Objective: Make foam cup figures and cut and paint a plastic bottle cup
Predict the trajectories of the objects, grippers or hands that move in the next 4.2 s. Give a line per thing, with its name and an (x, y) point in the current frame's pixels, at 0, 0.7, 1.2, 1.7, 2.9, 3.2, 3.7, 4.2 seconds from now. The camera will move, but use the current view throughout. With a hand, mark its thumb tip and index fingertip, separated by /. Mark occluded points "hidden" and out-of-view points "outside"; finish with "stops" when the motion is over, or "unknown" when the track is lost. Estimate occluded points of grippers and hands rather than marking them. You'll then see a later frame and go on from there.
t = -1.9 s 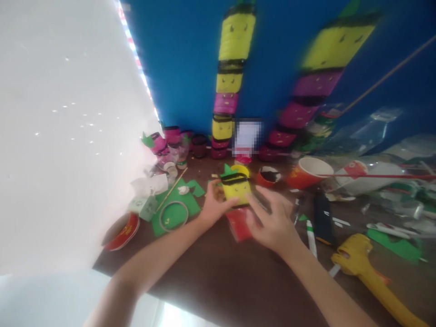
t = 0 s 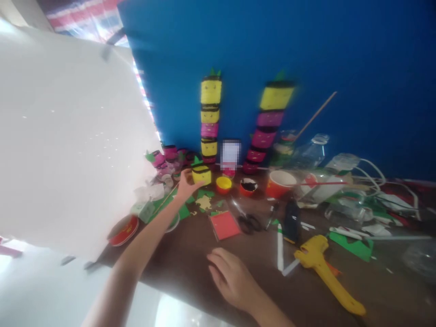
yellow hot glue gun: (320, 263) (320, 263) (320, 263) (320, 263) (320, 263) (320, 263) (321, 260) (384, 289)
right hand: (215, 266)/(206, 261) (215, 265)/(205, 262) (214, 266)/(204, 263) (215, 267)/(205, 264) (215, 256)/(209, 256) (214, 258)/(211, 262) (328, 270)/(330, 254) (393, 307)/(393, 291)

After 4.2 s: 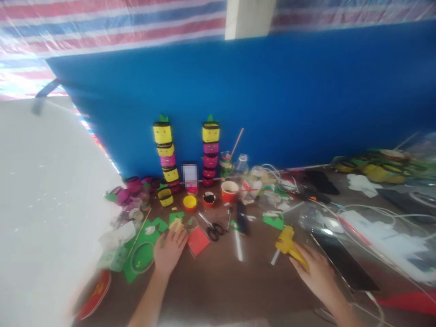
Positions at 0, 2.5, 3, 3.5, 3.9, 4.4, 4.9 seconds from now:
clear plastic bottle: (315, 218) hidden (280, 221) (248, 237) (205, 251) (200, 237) (201, 238)
left hand: (166, 234)/(175, 222) (168, 233)/(179, 224) (219, 244)/(221, 234) unknown

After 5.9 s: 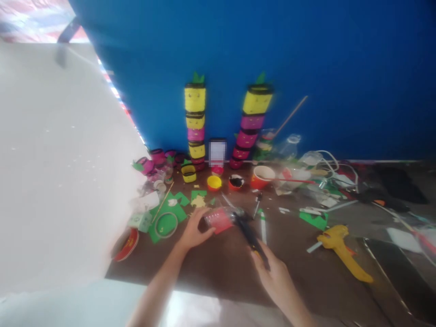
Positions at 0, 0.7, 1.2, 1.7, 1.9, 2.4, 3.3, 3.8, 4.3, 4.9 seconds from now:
clear plastic bottle: (222, 220) (221, 220) (222, 219) (222, 219) (222, 219) (222, 219) (222, 221) (221, 220) (214, 208) (215, 210)
black utility knife: (250, 237) (252, 240) (251, 242) (250, 241) (249, 240) (247, 233) (243, 227) (250, 228) (268, 233) (286, 238)
left hand: (213, 229)/(210, 210) (213, 230)/(210, 211) (215, 231)/(210, 211) (215, 232)/(211, 213) (214, 232)/(211, 214) (214, 232)/(212, 215) (216, 233)/(213, 217) (216, 232)/(214, 215) (208, 223)/(200, 207) (208, 224)/(202, 209)
right hand: (254, 251)/(250, 238) (254, 252)/(254, 241) (254, 255)/(252, 236) (256, 253)/(249, 233) (255, 252)/(248, 231) (257, 245)/(246, 225) (251, 235)/(241, 222) (255, 234)/(246, 220) unknown

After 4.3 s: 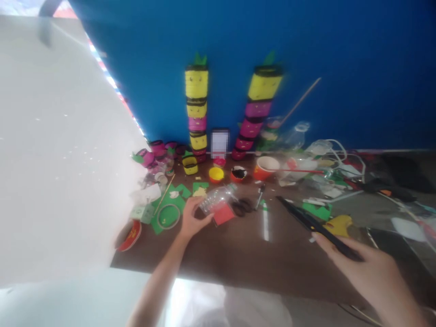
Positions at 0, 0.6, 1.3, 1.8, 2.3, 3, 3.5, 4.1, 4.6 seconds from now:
clear plastic bottle: (217, 200) (218, 202) (212, 197) (218, 200) (220, 205) (220, 206) (221, 206) stops
black utility knife: (273, 224) (290, 228) (290, 214) stops
black-handled scissors: (239, 204) (239, 204) (237, 204) (250, 211) (247, 231) (250, 236) (239, 221) (237, 223) (237, 224)
left hand: (211, 215)/(203, 199) (211, 216)/(205, 201) (205, 210)/(197, 196) (211, 216)/(205, 199) (212, 217)/(209, 199) (211, 217)/(209, 200) (212, 219)/(210, 202) (213, 220)/(213, 205) (213, 221)/(213, 206)

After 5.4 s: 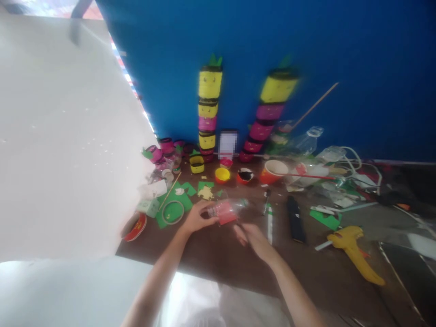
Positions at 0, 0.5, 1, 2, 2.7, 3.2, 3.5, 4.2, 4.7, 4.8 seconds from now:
left hand: (218, 219)/(216, 204) (216, 218)/(214, 201) (218, 220)/(216, 202) (213, 211)/(211, 196) (215, 214)/(212, 199) (218, 218)/(216, 202) (218, 218)/(216, 202) (218, 221)/(218, 206) (218, 222)/(220, 211) (218, 222)/(220, 210)

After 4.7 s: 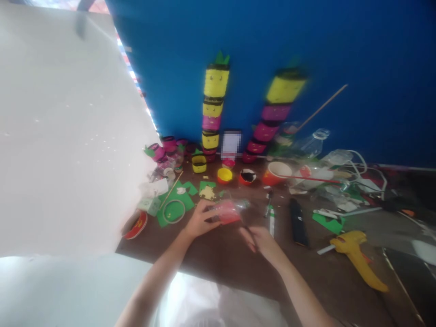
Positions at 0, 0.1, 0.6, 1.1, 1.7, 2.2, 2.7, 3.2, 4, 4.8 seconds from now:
left hand: (220, 223)/(222, 212) (220, 223)/(221, 211) (217, 215)/(215, 202) (220, 218)/(216, 202) (223, 223)/(220, 205) (221, 222)/(218, 204) (219, 217)/(214, 202) stops
right hand: (238, 228)/(250, 243) (238, 229)/(250, 244) (237, 236)/(248, 248) (236, 230)/(248, 245) (239, 228)/(247, 245) (237, 231)/(249, 245) (235, 237)/(245, 248) (235, 233)/(247, 245) (238, 231)/(248, 246) (240, 228)/(253, 244)

